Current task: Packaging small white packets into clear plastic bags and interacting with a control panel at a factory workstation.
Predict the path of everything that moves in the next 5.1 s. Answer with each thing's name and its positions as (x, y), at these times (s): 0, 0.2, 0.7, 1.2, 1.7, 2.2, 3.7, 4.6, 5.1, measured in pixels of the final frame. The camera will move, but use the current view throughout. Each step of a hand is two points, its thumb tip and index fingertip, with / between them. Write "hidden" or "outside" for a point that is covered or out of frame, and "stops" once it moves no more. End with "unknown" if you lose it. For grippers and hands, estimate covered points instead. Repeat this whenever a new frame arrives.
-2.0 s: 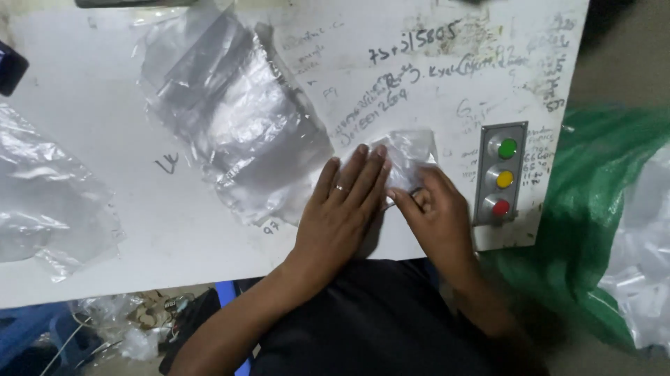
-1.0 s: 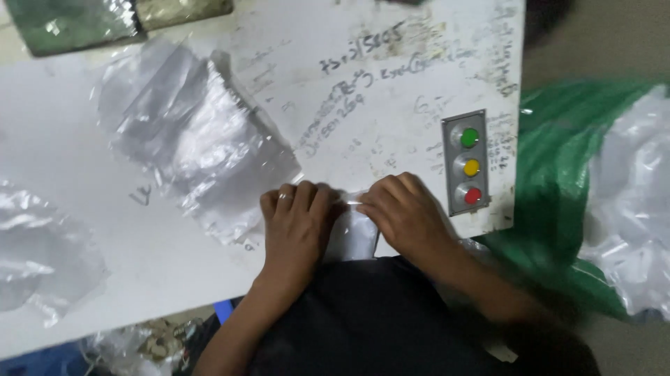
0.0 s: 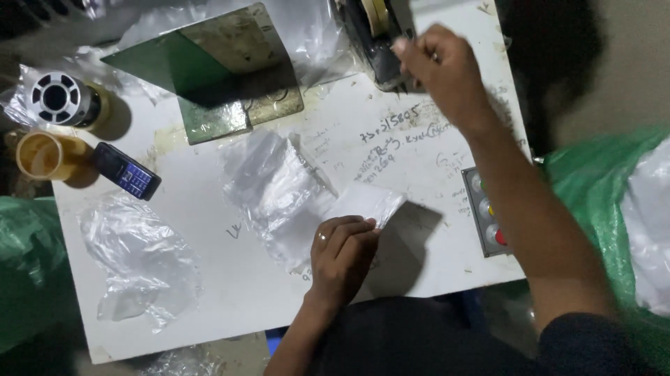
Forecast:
small white plastic packet: (366, 209) (365, 206) (395, 208) hidden hidden hidden hidden hidden hidden
bundle of translucent plastic bags: (277, 196) (277, 196) (277, 196) (277, 196) (282, 199) (363, 314) (333, 245) (307, 280) (317, 272)
clear plastic bag: hidden hidden hidden hidden hidden hidden (140, 253) (244, 262) (281, 253)
left hand: (374, 232)/(375, 236) (385, 225)/(382, 231) (384, 210)/(378, 212) (253, 216)/(234, 218) (276, 191)/(233, 192) (342, 324)/(340, 318) (186, 255)/(166, 265) (291, 258)/(278, 265) (300, 244)/(299, 249)
right hand: (395, 52)/(410, 72) (410, 87)/(425, 112) (395, 206)/(410, 190) (576, 221)/(589, 218) (310, 276)/(293, 230) (379, 307)/(357, 282) (324, 259)/(320, 234) (311, 284)/(306, 255) (325, 277)/(315, 264)

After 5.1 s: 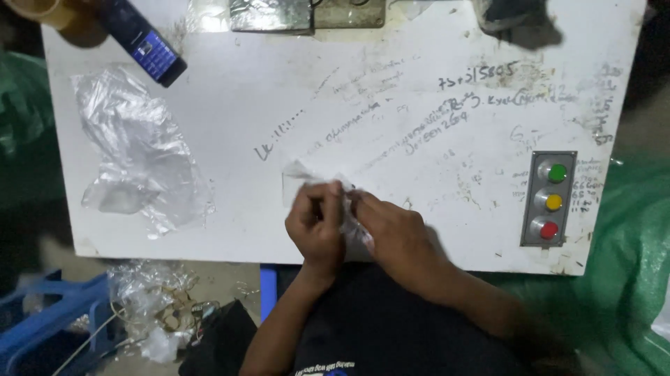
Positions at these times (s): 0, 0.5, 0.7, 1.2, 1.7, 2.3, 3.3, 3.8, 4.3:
bundle of translucent plastic bags: (356, 221) (369, 197) (375, 186) (358, 156) (357, 186) (348, 207) (366, 232) (320, 203) (336, 198)
clear plastic bag: (319, 190) (327, 182) (361, 184) (350, 156) (357, 184) (349, 205) (366, 230) (321, 201) (337, 198)
left hand: (346, 186)/(343, 192) (387, 210)/(381, 206) (408, 211)/(402, 203) (375, 188)/(364, 149) (352, 176)/(348, 166) (341, 198)/(340, 197) (358, 218)/(347, 217) (338, 229)/(337, 232) (366, 222)/(362, 226)
right hand: (360, 229)/(353, 212) (363, 222)/(369, 232) (390, 198)/(388, 196) (382, 175)/(389, 155) (364, 230)/(359, 197) (365, 241)/(355, 220) (372, 214)/(372, 202) outside (504, 55)/(500, 81)

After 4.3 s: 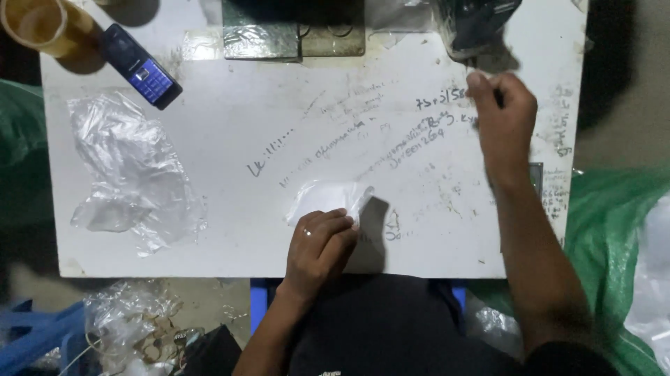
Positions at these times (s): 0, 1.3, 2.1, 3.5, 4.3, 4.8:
bundle of translucent plastic bags: (330, 204) (375, 218) (366, 217) hidden hidden hidden
clear plastic bag: (330, 204) (375, 218) (366, 217) hidden hidden hidden
left hand: (358, 225)/(354, 229) (349, 209)/(334, 187) (350, 202)/(347, 197) (350, 174)/(349, 172) (297, 71)/(299, 75) (297, 69)/(301, 77)
right hand: (473, 74)/(472, 97) (368, 228)/(370, 201) (362, 201)/(359, 206) (524, 149)/(530, 136) (318, 148)/(312, 143) (320, 146)/(315, 143)

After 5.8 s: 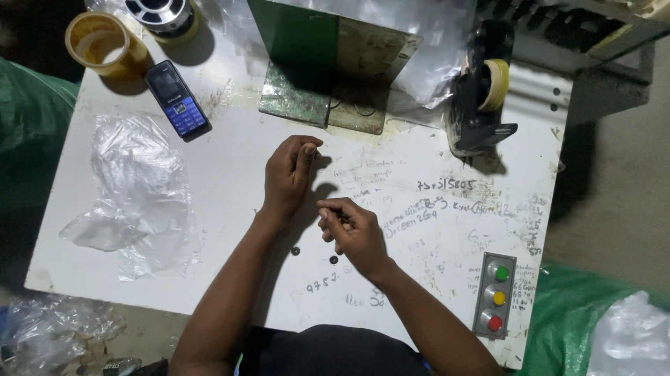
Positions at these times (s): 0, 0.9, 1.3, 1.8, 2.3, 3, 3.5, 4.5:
bundle of translucent plastic bags: hidden (436, 67) (438, 42) (434, 198) (438, 253) (371, 297) (387, 295) (398, 283)
bundle of translucent plastic bags: hidden outside outside (310, 152) (317, 204) (310, 194) stops
clear plastic bag: hidden hidden hidden hidden hidden (166, 217) (166, 217) (184, 204)
left hand: (309, 142)/(319, 151) outside/(237, 0) outside (309, 151)/(299, 138) (321, 233)/(281, 193) (341, 306)/(332, 290) (355, 331)/(349, 306) (206, 244)/(202, 246)
right hand: (325, 213)/(319, 206) (461, 119)/(447, 112) (424, 50)/(431, 49) (443, 213)/(460, 200) (452, 304)/(477, 293) (382, 318)/(383, 305) (372, 304)/(372, 277) (382, 289)/(394, 268)

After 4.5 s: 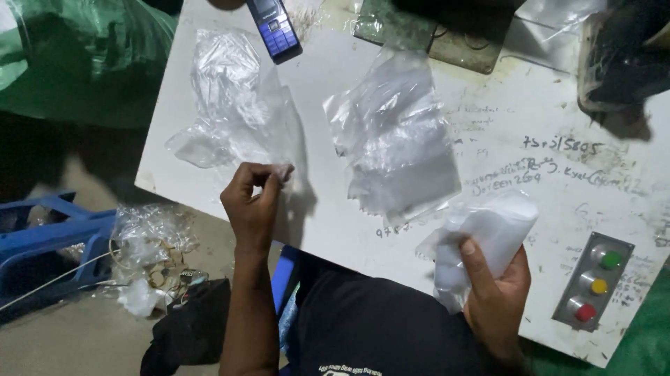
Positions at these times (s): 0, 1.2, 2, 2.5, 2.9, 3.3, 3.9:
bundle of translucent plastic bags: (482, 240) (435, 241) (503, 223) (489, 231) (459, 267) (460, 265) (502, 212)
clear plastic bag: (267, 125) (428, 190) (502, 219) (501, 228) (470, 262) (469, 258) (515, 209)
left hand: (284, 170)/(279, 172) (446, 209)/(444, 203) (500, 254)/(517, 222) (485, 222)/(491, 206) (466, 253)/(461, 242) (461, 241)/(451, 235) (497, 242)/(493, 242)
right hand: (466, 242)/(480, 223) (456, 247)/(448, 213) (523, 245)/(530, 233) (462, 271)/(480, 242) (476, 261)/(476, 249) (479, 252)/(480, 245) (665, 112)/outside

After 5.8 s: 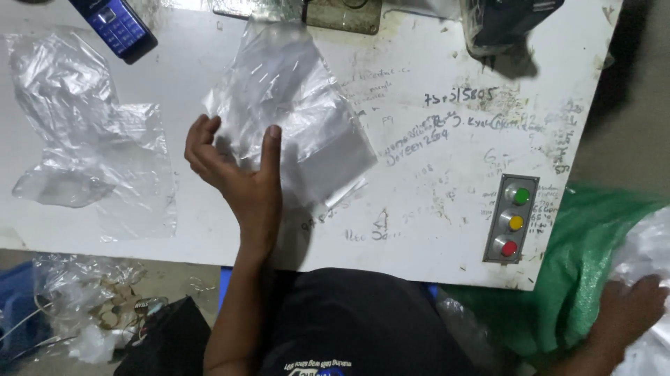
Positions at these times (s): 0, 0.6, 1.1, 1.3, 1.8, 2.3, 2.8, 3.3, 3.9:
bundle of translucent plastic bags: (291, 120) (289, 108) (305, 108) (319, 136) (342, 245) (346, 210) (391, 192) (384, 203) (368, 210)
clear plastic bag: (138, 172) (138, 172) (138, 172) (138, 172) (138, 172) (138, 172) (138, 172) (140, 181) (199, 170)
left hand: (276, 130)/(217, 119) (268, 88)/(209, 78) (305, 116)/(281, 126) (296, 176)/(287, 148) (317, 243)/(310, 288) (344, 218)/(344, 213) (160, 225)/(133, 223) (166, 221)/(137, 224) (221, 193)/(221, 196)
right hand: (625, 278)/(643, 280) (301, 218)/(294, 173) (302, 216)/(308, 172) (337, 223)/(392, 157) (380, 266)/(386, 205) (341, 253)/(353, 211) (374, 206)/(382, 176) (365, 214)/(378, 183) (355, 225)/(365, 200)

